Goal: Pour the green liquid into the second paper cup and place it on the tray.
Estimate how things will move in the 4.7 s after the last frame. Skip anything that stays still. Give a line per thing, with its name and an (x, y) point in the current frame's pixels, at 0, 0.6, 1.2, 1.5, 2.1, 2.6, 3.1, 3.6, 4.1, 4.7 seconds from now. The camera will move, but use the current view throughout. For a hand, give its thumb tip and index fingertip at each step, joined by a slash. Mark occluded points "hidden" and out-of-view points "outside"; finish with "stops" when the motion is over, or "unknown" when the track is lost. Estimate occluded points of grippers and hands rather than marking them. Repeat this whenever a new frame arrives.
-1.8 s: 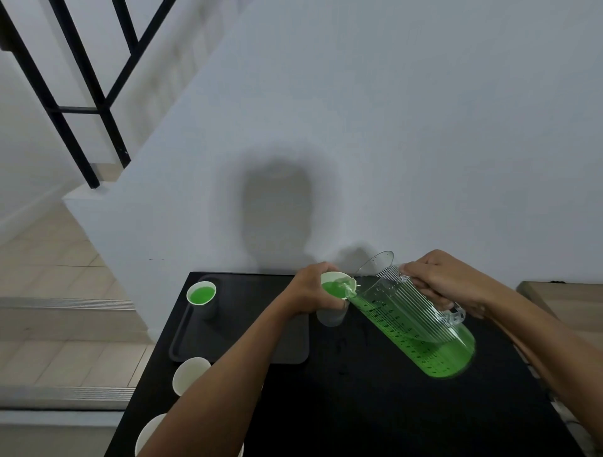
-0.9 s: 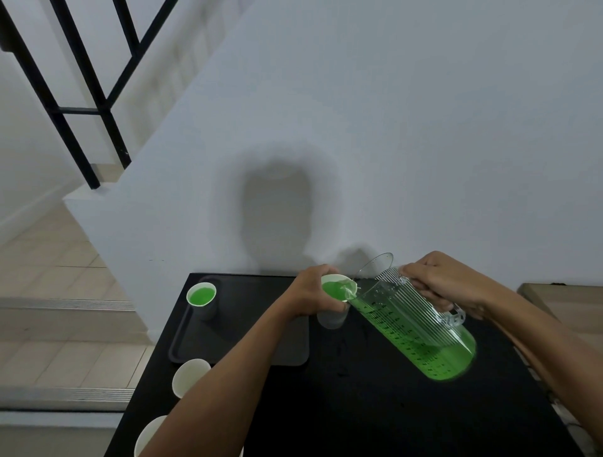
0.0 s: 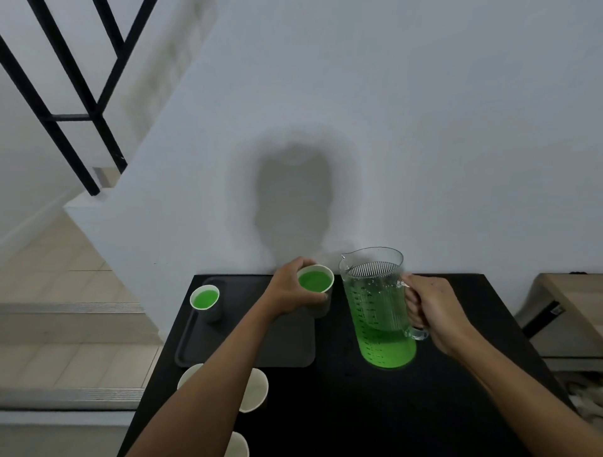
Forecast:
clear measuring pitcher: (380, 307) (367, 302) (357, 302) (355, 301) (349, 299) stops
paper cup: (317, 287) (281, 295) (261, 306) (256, 304) (249, 302) (249, 299) stops
left hand: (326, 298)/(318, 270) (291, 305)/(280, 284) (269, 319)/(259, 294) (264, 318)/(254, 293) (257, 315)/(249, 292) (256, 312)/(245, 289) (255, 305)/(242, 285) (258, 303)/(246, 284) (261, 306)/(239, 279) (244, 311)/(231, 299)
right hand: (402, 273)/(417, 304) (384, 289)/(380, 308) (369, 292)/(366, 312) (367, 292)/(363, 312) (360, 292)/(356, 313) (355, 297)/(349, 318) (354, 308)/(345, 327) stops

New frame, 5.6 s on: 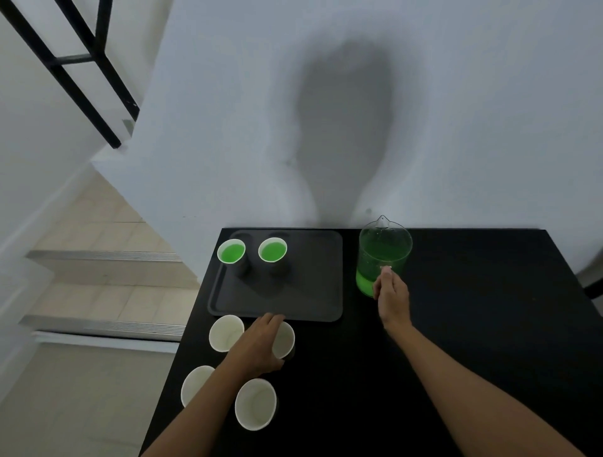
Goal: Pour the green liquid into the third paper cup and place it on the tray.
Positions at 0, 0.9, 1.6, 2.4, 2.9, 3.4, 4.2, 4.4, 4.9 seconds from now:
clear measuring pitcher: (383, 256) (400, 274) (442, 257) (469, 277) (472, 278) (483, 284) stops
paper cup: (284, 341) (308, 270) (357, 227) (367, 246) (371, 248) (374, 251) stops
left hand: (286, 356)/(284, 312) (312, 290)/(305, 246) (363, 241)/(354, 202) (378, 258)/(376, 218) (380, 263)/(379, 221) (383, 266)/(383, 224) (384, 268)/(384, 228) stops
right hand: (387, 267)/(375, 290) (421, 265)/(417, 289) (481, 213)/(512, 254) (483, 223)/(532, 256) (475, 220)/(527, 251) (476, 220)/(527, 248) (471, 221)/(527, 246) stops

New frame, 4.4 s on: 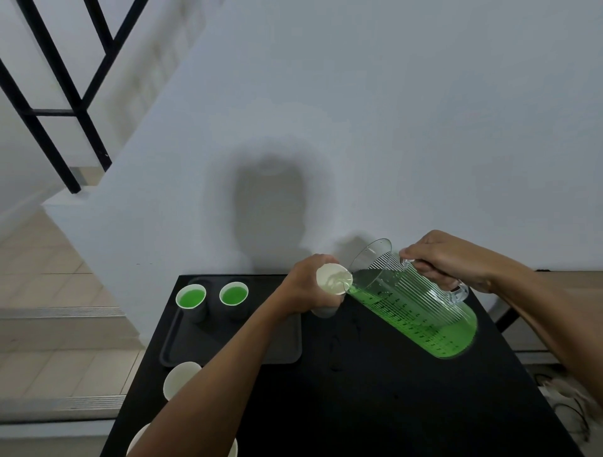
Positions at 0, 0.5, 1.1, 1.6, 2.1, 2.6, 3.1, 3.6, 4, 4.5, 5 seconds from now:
right hand: (397, 251)/(432, 268) (396, 253)/(431, 268) (395, 253)/(429, 267) (392, 252)/(425, 269) (393, 249)/(425, 266) (391, 250)/(425, 267) (389, 250)/(422, 265) stops

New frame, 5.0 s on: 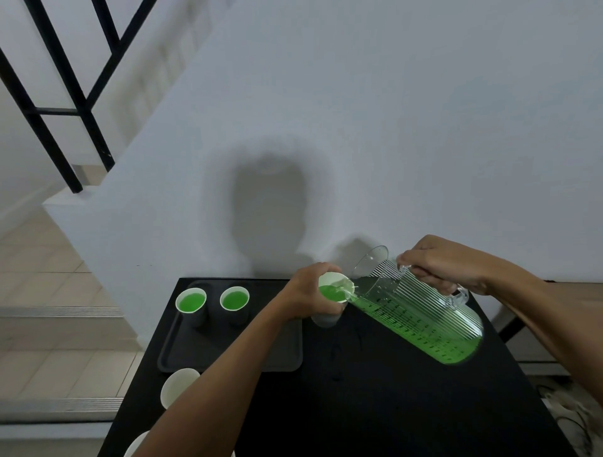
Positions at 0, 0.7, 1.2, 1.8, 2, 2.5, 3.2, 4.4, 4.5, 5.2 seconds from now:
clear measuring pitcher: (416, 307) (415, 309) (416, 310) (416, 312) (416, 312) (417, 312) (390, 318) (350, 310) (348, 311) (344, 313)
paper cup: (333, 297) (332, 298) (332, 299) (331, 301) (331, 301) (331, 301) (316, 303) (240, 323) (232, 324) (225, 318)
left hand: (341, 306)/(341, 278) (339, 308)/(341, 278) (338, 309)/(340, 280) (337, 312)/(339, 281) (337, 311)/(339, 282) (339, 312)/(340, 282) (325, 312)/(323, 283) (250, 337)/(239, 307) (242, 338)/(231, 309) (233, 329)/(226, 303)
right hand: (395, 259)/(428, 277) (394, 260)/(428, 276) (394, 260)/(428, 279) (393, 262)/(427, 280) (393, 262)/(427, 280) (393, 262)/(429, 280) (399, 272)/(426, 297) (366, 301)/(361, 317) (364, 303)/(358, 320) (358, 308)/(350, 325)

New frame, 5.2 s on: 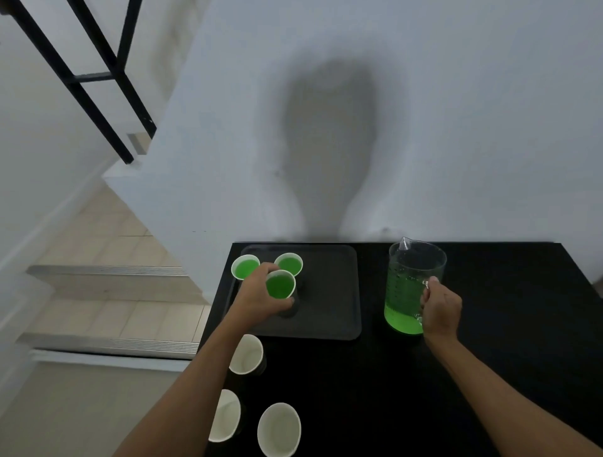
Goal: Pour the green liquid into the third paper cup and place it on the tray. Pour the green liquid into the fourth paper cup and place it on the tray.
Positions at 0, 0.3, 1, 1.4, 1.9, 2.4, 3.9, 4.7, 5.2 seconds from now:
clear measuring pitcher: (413, 286) (414, 284) (415, 279) (414, 277) (415, 276) (415, 277) (416, 283) (418, 286) (426, 309)
paper cup: (281, 289) (301, 278) (337, 261) (339, 258) (337, 262) (336, 264) (335, 272) stops
paper cup: (279, 431) (279, 431) (279, 431) (279, 431) (279, 431) (279, 431) (279, 431) (300, 412) (329, 341)
left hand: (290, 302)/(281, 274) (313, 290)/(303, 263) (346, 272)/(333, 247) (348, 269)/(334, 246) (344, 272)/(331, 250) (343, 275)/(330, 254) outside/(309, 374) (308, 437)/(310, 387) (345, 365)/(326, 313)
right hand: (431, 281)/(421, 301) (432, 281)/(422, 301) (428, 291)/(418, 313) (425, 292)/(415, 317) (427, 292)/(415, 317) (427, 293)/(415, 317) (426, 293)/(417, 318) (429, 297)/(420, 321) (447, 304)/(443, 328)

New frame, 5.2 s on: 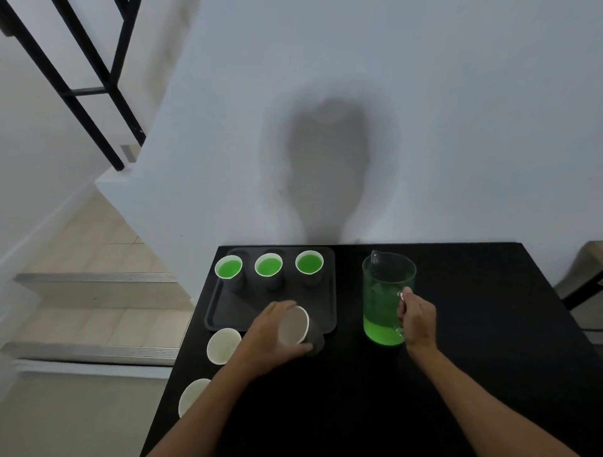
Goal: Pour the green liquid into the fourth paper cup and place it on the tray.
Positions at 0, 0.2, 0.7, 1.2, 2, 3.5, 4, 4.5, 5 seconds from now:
clear measuring pitcher: (387, 298) (391, 297) (414, 273) (432, 266) (443, 259) (451, 262) stops
paper cup: (300, 329) (308, 299) (327, 253) (342, 249) (353, 250) (356, 256) stops
left hand: (311, 347)/(296, 302) (322, 314)/(304, 274) (338, 266)/(324, 232) (352, 263)/(340, 224) (364, 264)/(351, 224) (367, 272)/(355, 232) stops
right hand: (406, 292)/(401, 313) (418, 289)/(419, 312) (444, 231)/(472, 261) (439, 216)/(478, 241) (429, 207)/(471, 225) (422, 207)/(468, 227) (421, 208)/(465, 227) stops

